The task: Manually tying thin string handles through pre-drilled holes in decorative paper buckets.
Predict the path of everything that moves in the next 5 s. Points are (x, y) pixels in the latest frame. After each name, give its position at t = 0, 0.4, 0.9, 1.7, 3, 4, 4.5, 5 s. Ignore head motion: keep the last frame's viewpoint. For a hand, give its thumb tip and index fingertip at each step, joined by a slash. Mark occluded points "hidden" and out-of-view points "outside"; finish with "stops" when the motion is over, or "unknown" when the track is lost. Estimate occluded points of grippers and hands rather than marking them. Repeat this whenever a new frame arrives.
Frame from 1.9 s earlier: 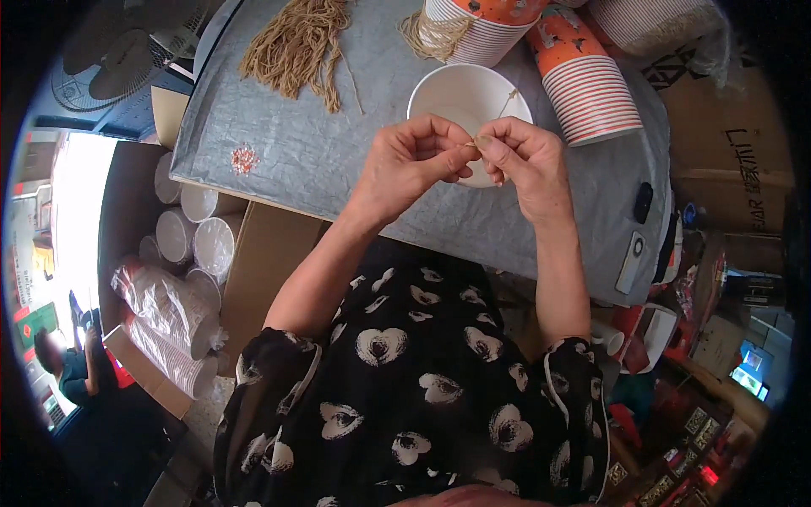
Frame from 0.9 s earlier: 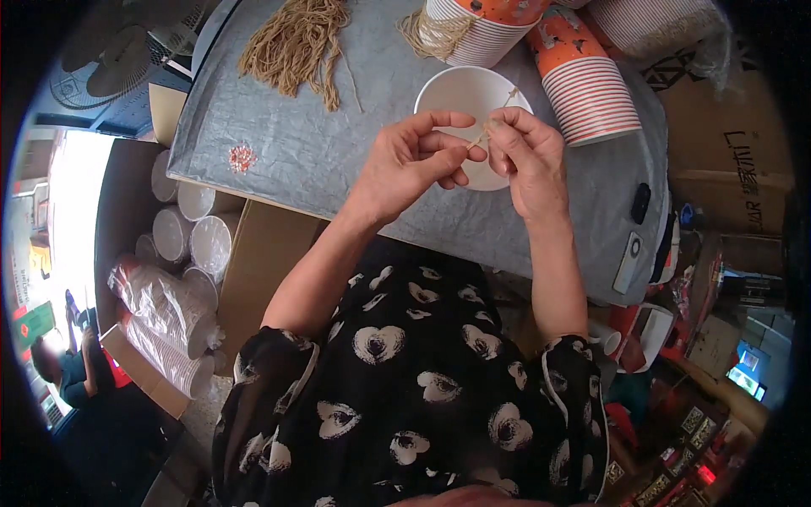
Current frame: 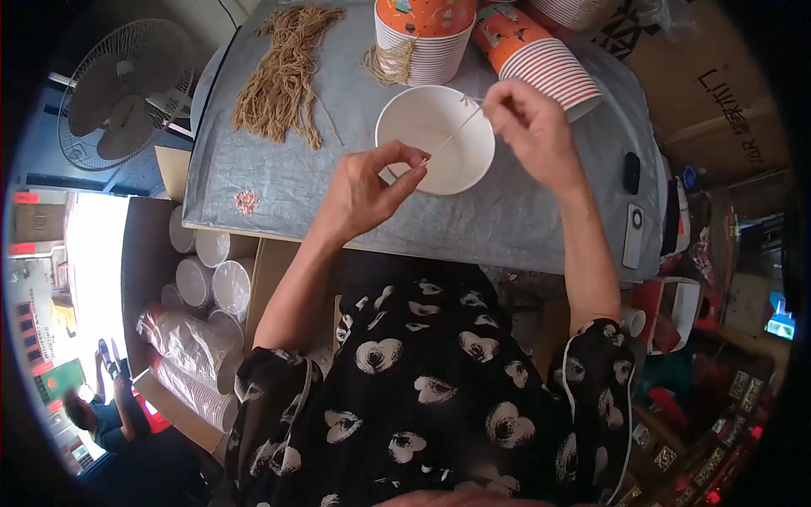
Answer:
orange Halloween paper bucket: (435, 139) (456, 163) (460, 120) outside outside outside stops
twine string handle: (456, 131) (466, 132) (447, 81) outside hidden hidden hidden hidden
left hand: (424, 171)/(419, 169) (432, 206)/(432, 194) (375, 162)/(381, 150) outside (370, 40)/(367, 34) (368, 49)/(368, 42) (368, 49)/(373, 38) (362, 97)/(353, 85)
right hand: (486, 110)/(485, 110) (501, 59)/(495, 60) (547, 158)/(579, 71) unknown

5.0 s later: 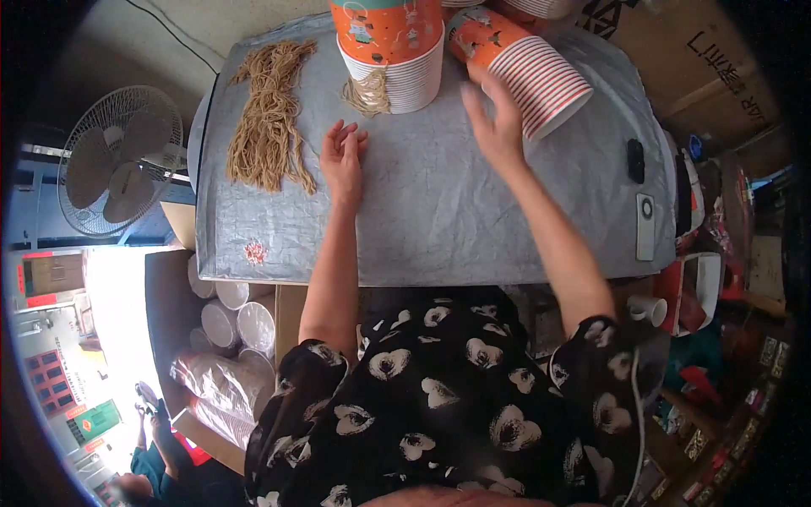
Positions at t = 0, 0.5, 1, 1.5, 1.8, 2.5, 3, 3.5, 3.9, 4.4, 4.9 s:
orange Halloween paper bucket: (387, 25) (387, 17) (359, 33) (365, 99) (395, 114) (352, 57) (330, 40) (319, 49) (337, 49) (376, 33) (388, 15)
stack of paper buckets with twine handles: (390, 63) (397, 58) (379, 77) (429, 142) (452, 158) (380, 103) (353, 75) (344, 80) (358, 80) (381, 60) (386, 44)
left hand: (348, 132)/(338, 120) (380, 10)/outside (330, 20)/(313, 11) (307, 84)/(295, 76) (352, 89)/(336, 80) outside outside outside outside (362, 9)/outside outside
right hand: (466, 91)/(474, 64) (483, 164)/(482, 147) (446, 119)/(434, 116) (509, 175)/(499, 150) (534, 174)/(514, 158) (455, 102)/(420, 96) (413, 66)/(378, 65) (407, 67)/(379, 69) (416, 68)/(387, 67) (414, 74)/(395, 93) (345, 114)/(346, 103)

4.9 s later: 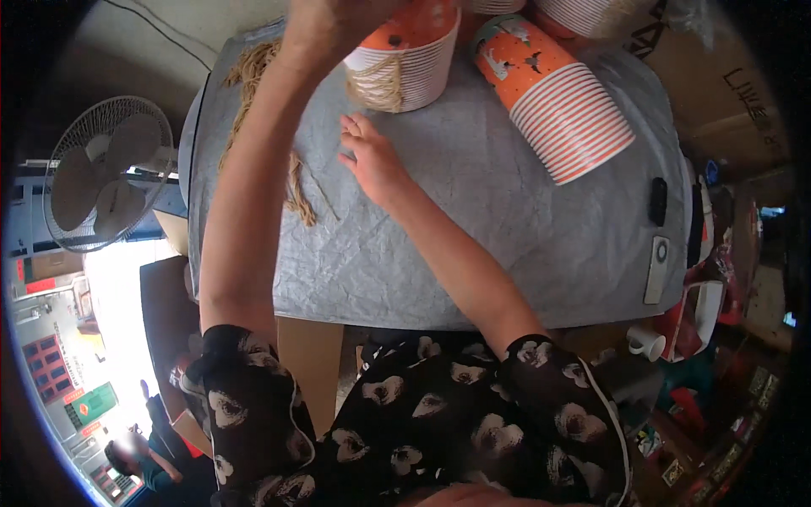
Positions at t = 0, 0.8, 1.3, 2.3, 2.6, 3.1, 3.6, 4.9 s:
orange Halloween paper bucket: (408, 22) (387, 12) (387, 12) (387, 12) (387, 12) hidden hidden hidden
stack of paper buckets with twine handles: (403, 57) (395, 142) stops
orange Halloween paper bucket: hidden hidden (608, 184) (434, 210) stops
twine string handle: (321, 190) (321, 190) (317, 189) (311, 188) (341, 250) (379, 285) (396, 305) (533, 338)
left hand: outside (586, 157)/(597, 127) (583, 155)/(594, 126) (344, 214)/(337, 215) (387, 298)/(380, 298) (426, 321)/(425, 311) (428, 319)/(442, 317) (406, 268)/(409, 256)
right hand: (349, 133)/(350, 115) (604, 143)/(585, 138) (627, 202)/(616, 202) (397, 321)/(381, 311) (393, 297)/(362, 288) (437, 322)/(437, 316) (457, 321)/(458, 319) (552, 317)/(553, 307)

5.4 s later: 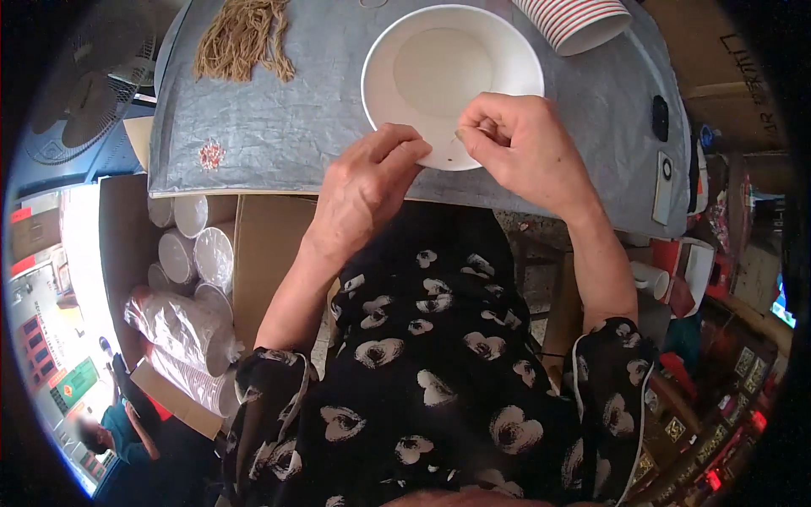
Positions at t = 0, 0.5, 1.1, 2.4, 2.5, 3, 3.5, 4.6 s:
orange Halloween paper bucket: (452, 84) (459, 83) (462, 73) (416, 55) (397, 51) (384, 48) stops
twine string handle: (459, 136) (456, 152) (455, 144) (460, 122) (448, 132) (474, 137) (491, 126) (467, 121)
left hand: (415, 167)/(421, 150) (424, 169)/(434, 153) (430, 160)/(442, 145) (420, 124)/(431, 113) (401, 119)/(412, 107) (464, 123)/(472, 121) (478, 126)/(474, 141) (451, 135)/(449, 120)
right hand: (467, 132)/(469, 135) (471, 145)/(475, 150) (471, 146)/(473, 145) (451, 144)/(454, 140) (458, 159)/(461, 157) (494, 158)/(492, 148) (514, 122)/(501, 126) (478, 108)/(466, 109)

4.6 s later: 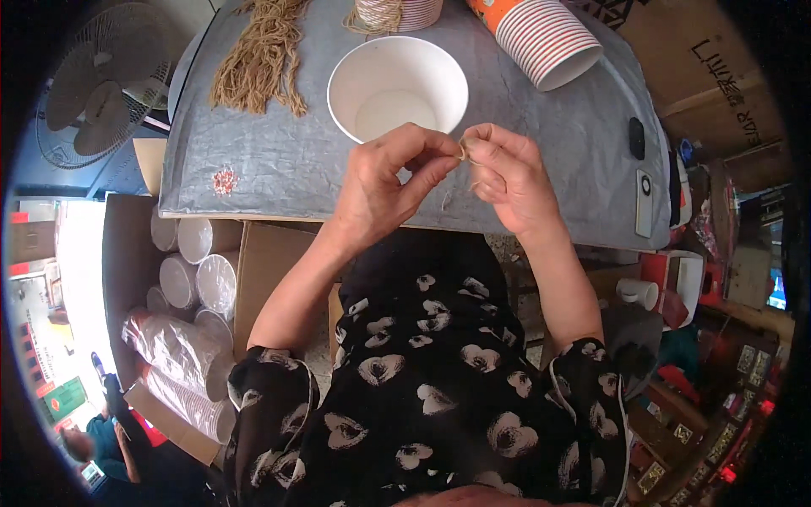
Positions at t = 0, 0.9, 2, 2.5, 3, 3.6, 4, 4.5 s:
twine string handle: (464, 152) (454, 139) (458, 169) (450, 177) (449, 178) (448, 190) (446, 185) (449, 179)
left hand: (451, 165)/(449, 152) (439, 147)/(438, 146) (452, 165)/(453, 161) (445, 165)/(441, 161) (440, 170)/(436, 166) (435, 174)/(430, 169) (436, 177)/(429, 171) (435, 169)/(428, 167)
right hand: (473, 141)/(462, 143) (457, 163)/(462, 144) (467, 154)/(463, 159) (459, 163)/(449, 156) (454, 171)/(449, 167) (457, 162)/(449, 159) (445, 172)/(443, 171) (463, 155)/(450, 152)

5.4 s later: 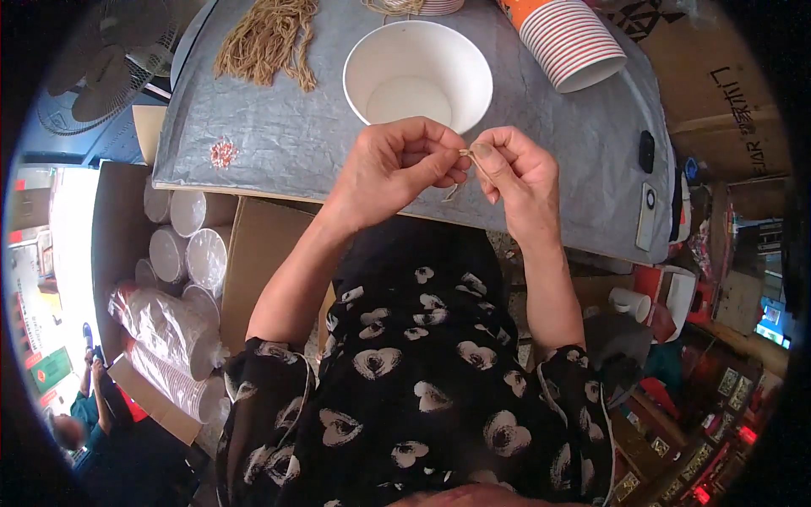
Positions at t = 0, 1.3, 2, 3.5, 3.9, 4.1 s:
twine string handle: (473, 158) (527, 176) (514, 162) (434, 174) (567, 130) (510, 60)
left hand: (453, 151)/(461, 149) (447, 154)/(450, 141) (509, 219)/(506, 197) (430, 207)/(429, 197) (384, 128)/(379, 107) (439, 165)/(446, 125)
right hand: (481, 144)/(474, 152) (572, 205)/(569, 208) (566, 179)/(548, 172) (466, 206)/(461, 208) (626, 106)/(623, 101) (533, 37)/(520, 31)

